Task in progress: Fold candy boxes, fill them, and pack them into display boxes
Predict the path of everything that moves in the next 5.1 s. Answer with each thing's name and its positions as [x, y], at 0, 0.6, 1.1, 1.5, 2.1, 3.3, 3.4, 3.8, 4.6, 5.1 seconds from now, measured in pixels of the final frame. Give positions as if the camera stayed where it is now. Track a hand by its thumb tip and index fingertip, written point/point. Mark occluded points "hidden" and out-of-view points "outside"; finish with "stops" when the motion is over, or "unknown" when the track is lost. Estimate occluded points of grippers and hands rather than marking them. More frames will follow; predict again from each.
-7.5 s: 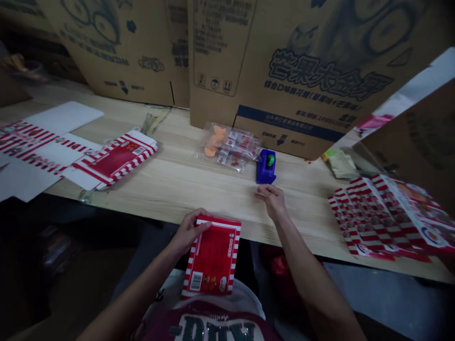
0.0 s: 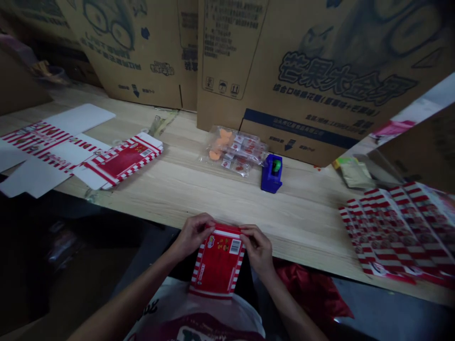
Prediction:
red and white striped candy box: [218, 260] [199, 241] [188, 244] [187, 250] [190, 253] [186, 201] [189, 205] [192, 208] [200, 212] [210, 255]
clear packet of orange and red candy: [240, 146] [240, 146] [240, 146] [240, 146] [240, 146] [245, 195] [249, 210] [251, 222] hidden hidden
left hand: [213, 229]/[213, 233] [195, 197]/[195, 195] [197, 198]/[195, 202] [214, 204]/[213, 207] [214, 207]/[214, 213] [190, 219]/[192, 184] [192, 224]/[194, 187] [198, 227]/[202, 190] [210, 231]/[207, 193] [203, 227]/[203, 205]
right hand: [241, 236]/[239, 237] [276, 173]/[274, 180] unknown

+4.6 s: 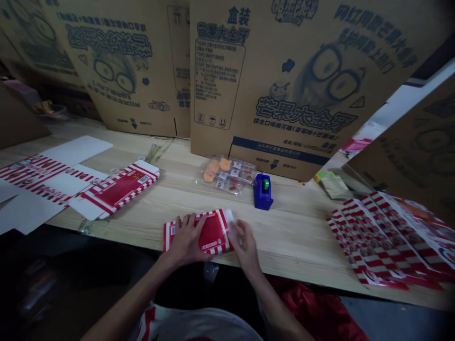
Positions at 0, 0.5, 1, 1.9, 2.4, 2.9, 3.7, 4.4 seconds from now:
red and white striped candy box: [199, 234] [210, 280] [205, 291] [193, 291] [195, 295] [214, 276] [213, 268] [215, 290]
left hand: [210, 253]/[205, 215] [204, 249]/[203, 226] [203, 245]/[196, 238] [195, 246]/[194, 247] [204, 251]/[206, 246] [210, 246]/[207, 241] [205, 245]/[203, 237] [216, 250]/[213, 247]
right hand: [230, 235]/[236, 224] [235, 251]/[241, 235] [227, 246]/[230, 240] [217, 244]/[221, 247] [223, 250]/[222, 256] [232, 244]/[232, 244] [269, 203]/[266, 205] [219, 256]/[227, 248]

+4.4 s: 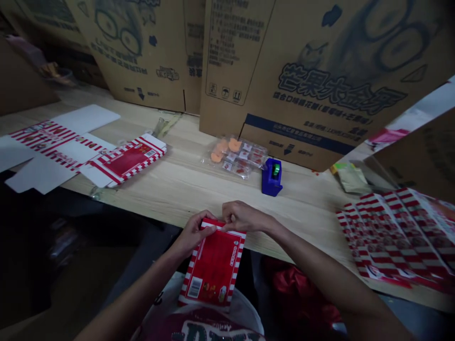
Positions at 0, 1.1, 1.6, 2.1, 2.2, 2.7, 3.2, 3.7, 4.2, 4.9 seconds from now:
red and white striped candy box: [215, 263] [264, 220] outside [427, 209] stops
red and white striped candy box: [125, 160] hidden hidden [181, 172] [209, 187] [221, 216] [210, 247] [211, 251] [207, 257] [207, 259]
right hand: [221, 233]/[228, 226] [300, 222]/[297, 217] outside [323, 223]/[325, 211] [254, 223]/[257, 198] [240, 215]/[238, 217] [234, 220]/[241, 204] [230, 216]/[229, 211] [229, 218]/[226, 222] [231, 221]/[230, 218]

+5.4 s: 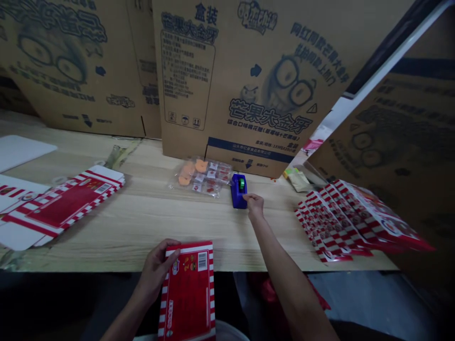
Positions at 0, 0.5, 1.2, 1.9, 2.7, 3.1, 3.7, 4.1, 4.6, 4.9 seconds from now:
red and white striped candy box: [188, 292] [171, 271] [156, 300] [156, 261] [156, 239] [172, 246] [181, 238] [195, 286] [192, 298] [189, 304]
clear packet of orange and red candy: [213, 170] [213, 170] [213, 170] [213, 168] [227, 226] [223, 237] hidden hidden hidden hidden
left hand: [183, 250]/[180, 245] [177, 222]/[175, 219] [186, 255]/[190, 252] [147, 269]/[158, 243] [167, 259]/[166, 216] [185, 271]/[189, 225] [198, 253]/[186, 216] [186, 257]/[184, 231] [183, 256]/[179, 259] [181, 262]/[181, 261]

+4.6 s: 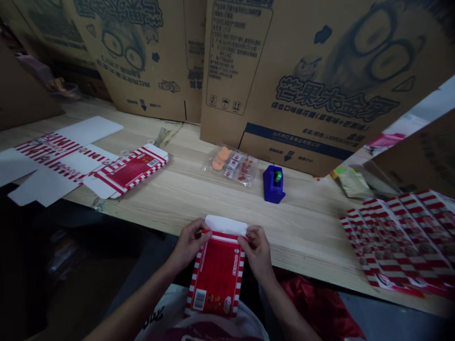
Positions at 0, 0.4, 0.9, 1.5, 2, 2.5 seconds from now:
red and white striped candy box: [217, 270] [217, 274] [217, 273] [217, 277] [215, 263] [216, 256]
left hand: [212, 232]/[208, 234] [210, 237]/[210, 236] [209, 235]/[208, 234] [212, 240]/[214, 234] [216, 234]/[212, 229] [218, 231]/[212, 225]
right hand: [240, 237]/[242, 231] [237, 238]/[234, 240] [232, 233]/[236, 239] [237, 242]/[234, 244] [285, 187]/[282, 192] [280, 198]/[276, 200]

